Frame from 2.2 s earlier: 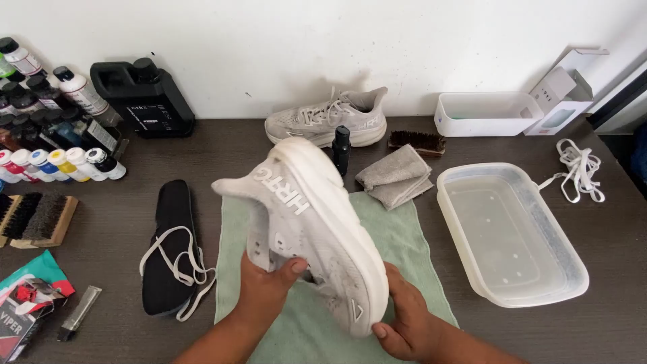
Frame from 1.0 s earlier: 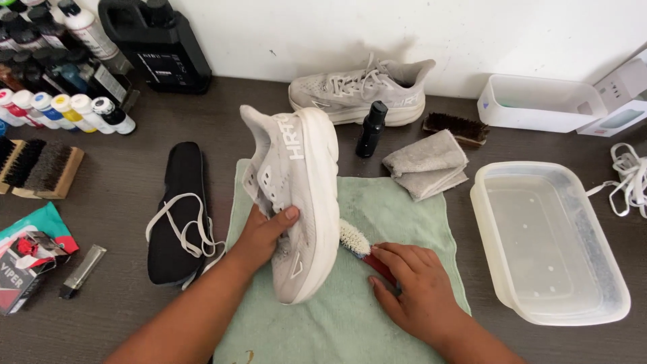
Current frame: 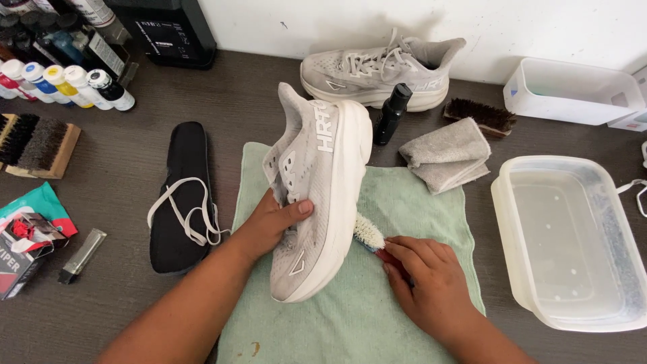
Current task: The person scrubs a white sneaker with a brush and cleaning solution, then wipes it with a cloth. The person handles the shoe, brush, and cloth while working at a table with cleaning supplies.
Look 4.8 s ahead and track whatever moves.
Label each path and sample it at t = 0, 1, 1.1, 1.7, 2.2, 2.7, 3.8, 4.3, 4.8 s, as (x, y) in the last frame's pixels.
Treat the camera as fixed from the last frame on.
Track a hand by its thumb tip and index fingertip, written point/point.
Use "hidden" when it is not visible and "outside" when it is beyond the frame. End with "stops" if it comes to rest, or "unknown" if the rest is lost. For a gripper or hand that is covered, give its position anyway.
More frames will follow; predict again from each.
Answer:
white unlaced sneaker: (319, 194) (319, 196) (318, 197) (315, 196) (313, 197) (304, 197) (309, 201) stops
left hand: (310, 203)/(318, 169) (309, 205)/(316, 171) (308, 205)/(320, 176) (305, 205)/(311, 166) (303, 204)/(309, 166) (291, 211)/(302, 178) (287, 216)/(334, 192) stops

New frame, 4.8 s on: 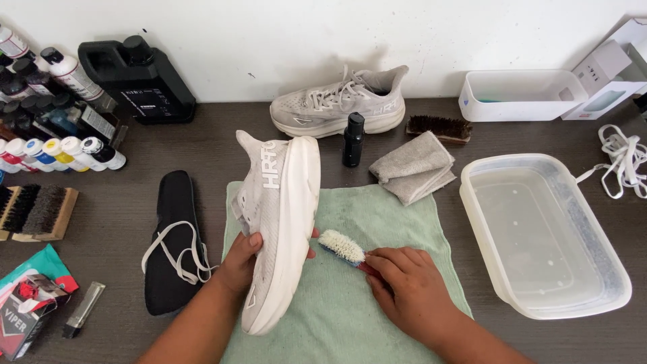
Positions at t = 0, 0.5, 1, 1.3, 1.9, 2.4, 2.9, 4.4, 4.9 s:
white unlaced sneaker: (280, 226) (280, 225) (279, 230) (276, 231) (268, 220) (271, 221) (269, 223) (272, 214) (272, 216)
red-handled scrub brush with white bristles: (362, 263) (363, 262) (366, 248) (358, 237) stops
small black bottle of cleaning solution: (353, 141) (353, 141) (353, 141) (353, 141) (353, 141) (353, 141) (360, 138) (378, 188) (379, 188)
left hand: (257, 238)/(305, 217) (257, 237)/(304, 216) (257, 238)/(304, 216) (255, 239)/(300, 215) (256, 223)/(276, 196) (264, 221)/(280, 192) (266, 225)/(281, 193) (265, 221)/(282, 194) (267, 219)/(284, 192)
right hand: (369, 276)/(365, 259) (369, 272)/(367, 258) (371, 266)/(371, 250) (362, 256)/(362, 242) (376, 238)/(385, 220) (349, 153)/(376, 122) (346, 146)/(363, 129) (376, 196)/(357, 182) (374, 194)/(356, 182)

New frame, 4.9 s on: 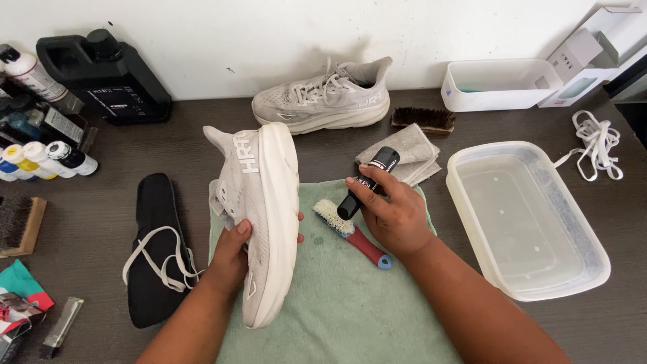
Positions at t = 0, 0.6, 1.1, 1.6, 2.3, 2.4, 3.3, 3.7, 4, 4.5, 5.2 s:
small black bottle of cleaning solution: (368, 183) (369, 182) (370, 182) (370, 183) (365, 181) (364, 180) (359, 178) (359, 178) (350, 179) (352, 152) (351, 147)
left hand: (256, 221)/(271, 192) (257, 223)/(273, 193) (257, 224)/(274, 194) (258, 224)/(275, 193) (258, 225)/(273, 194) (257, 225)/(272, 194) (257, 224)/(273, 194) (256, 225)/(272, 195) (255, 227)/(270, 196) (259, 225)/(268, 192) (245, 225)/(285, 208)
right hand: (364, 190)/(345, 178) (364, 190)/(345, 179) (364, 191)/(346, 180) (364, 190)/(347, 182) (359, 191)/(339, 178) (358, 190)/(337, 175) (356, 192)/(334, 171) (356, 191)/(337, 167) (360, 188)/(348, 152) (344, 166)/(359, 128) (341, 157)/(361, 122)

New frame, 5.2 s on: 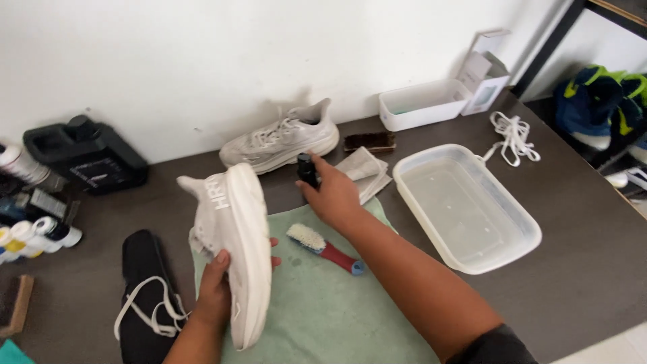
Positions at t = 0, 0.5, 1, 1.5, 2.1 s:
red-handled scrub brush with white bristles: (326, 250) (326, 250) (326, 250) (324, 246) (399, 202)
right hand: (299, 183)/(311, 152) (311, 194)/(331, 165) (322, 275)/(342, 253) (342, 264)/(343, 255) (417, 223)/(406, 205)

